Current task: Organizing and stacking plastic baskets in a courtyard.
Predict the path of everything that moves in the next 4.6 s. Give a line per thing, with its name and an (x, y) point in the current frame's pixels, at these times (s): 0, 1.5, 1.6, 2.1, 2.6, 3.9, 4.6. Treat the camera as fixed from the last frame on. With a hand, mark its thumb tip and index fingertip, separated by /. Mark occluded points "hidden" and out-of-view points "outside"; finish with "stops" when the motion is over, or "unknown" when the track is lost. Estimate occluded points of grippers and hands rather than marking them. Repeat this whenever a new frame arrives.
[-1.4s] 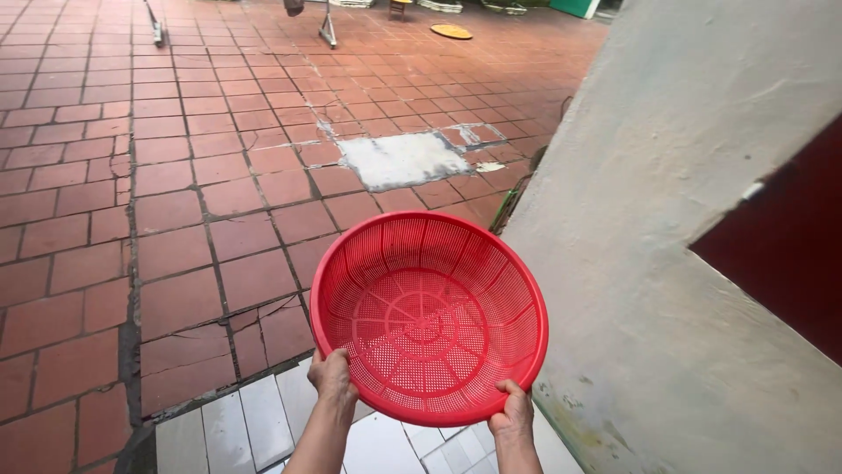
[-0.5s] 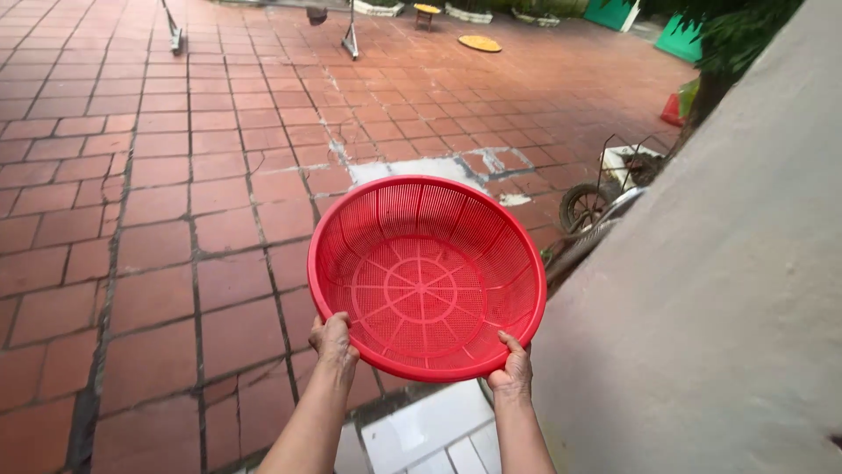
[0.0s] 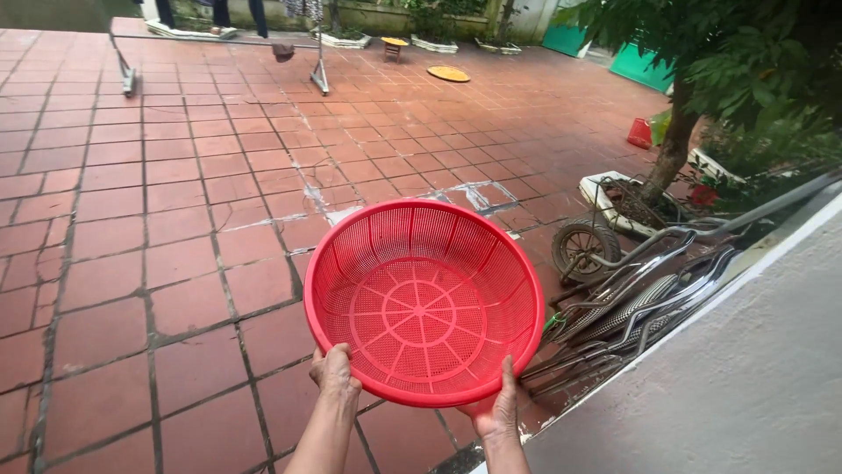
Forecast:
large red plastic colander basket: (422, 304) (459, 167) (461, 162) (470, 150) (483, 130) (481, 97) (497, 85)
left hand: (348, 345)/(332, 327) (418, 189)/(406, 180) (420, 183)/(410, 175) (434, 158)/(426, 150) (451, 143)/(443, 134) (457, 103)/(450, 100) (473, 89)/(466, 88)
right hand: (511, 358)/(484, 350) (483, 205)/(486, 207) (486, 196)/(486, 199) (494, 183)/(489, 187) (504, 156)/(503, 164) (496, 117)/(496, 124) (509, 102)/(510, 111)

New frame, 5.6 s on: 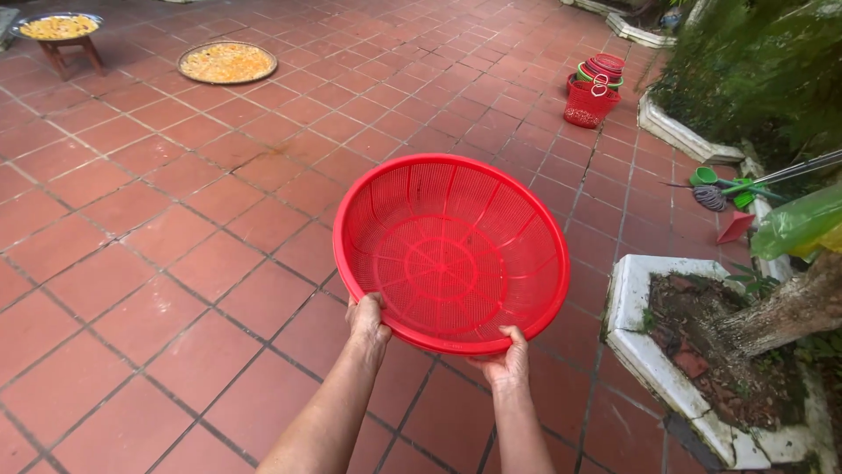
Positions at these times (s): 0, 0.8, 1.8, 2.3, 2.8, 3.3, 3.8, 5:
large red plastic colander basket: (449, 255) (466, 157) (483, 92) (491, 68) (490, 69) (502, 56) (506, 44) (540, 35)
left hand: (383, 304)/(357, 276) (412, 178)/(397, 164) (443, 105)/(434, 99) (449, 75)/(443, 70) (456, 73)/(453, 68) (470, 62)/(468, 61) (476, 45)/(473, 44) (513, 38)/(510, 41)
right hand: (501, 328)/(499, 321) (495, 203)/(498, 210) (506, 118)/(508, 130) (508, 87)/(508, 103) (506, 92)/(507, 101) (516, 73)/(518, 83) (515, 59)/(516, 68) (547, 49)/(547, 57)

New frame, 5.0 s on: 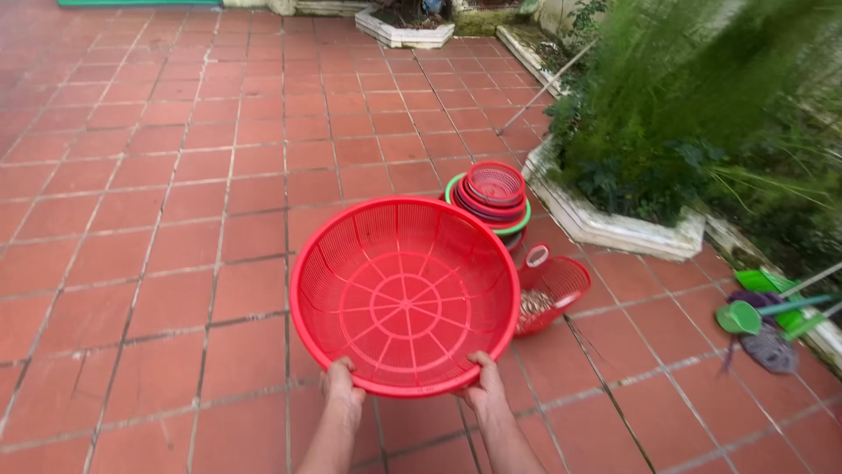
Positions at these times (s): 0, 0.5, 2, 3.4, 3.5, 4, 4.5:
large red plastic colander basket: (405, 298) (402, 239) (386, 221) stops
stack of nested red and green baskets: (489, 199) (489, 199) (489, 199) (491, 200) (494, 213) (495, 216) (418, 218)
left hand: (350, 365)/(338, 352) (353, 289)/(343, 285) (356, 265)/(348, 270) (445, 199)/(436, 207) (446, 202)/(436, 209) (442, 198)/(441, 206) (361, 221)/(361, 225)
right hand: (467, 355)/(461, 346) (452, 287)/(448, 285) (426, 258)/(429, 261) (539, 241)/(538, 253) (537, 238)/(531, 248) (548, 244)/(539, 242) (480, 242)/(472, 245)

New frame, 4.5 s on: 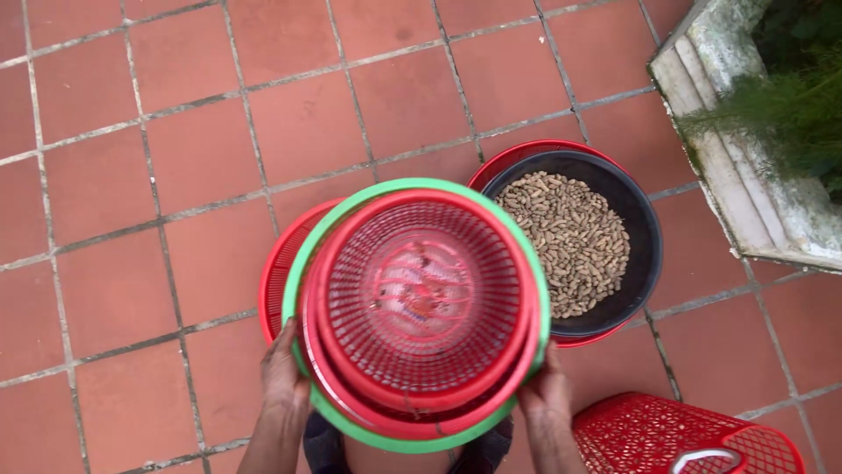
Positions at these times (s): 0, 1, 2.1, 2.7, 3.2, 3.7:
large red plastic colander basket: (289, 279) (289, 279) (289, 279) (289, 304) (412, 336) (634, 246)
stack of nested red and green baskets: (418, 311) (375, 303) (385, 296) (366, 341) (413, 368) (571, 262)
left hand: (293, 322)/(298, 317) (278, 315)/(280, 318) (298, 246)/(281, 249) (266, 299)/(256, 307) (288, 323)/(281, 332) (462, 195)/(448, 196)
right hand: (555, 343)/(536, 331) (463, 340)/(473, 329) (481, 334)/(488, 344) (479, 361)/(471, 360) (548, 424)/(540, 416) (694, 316)/(685, 304)

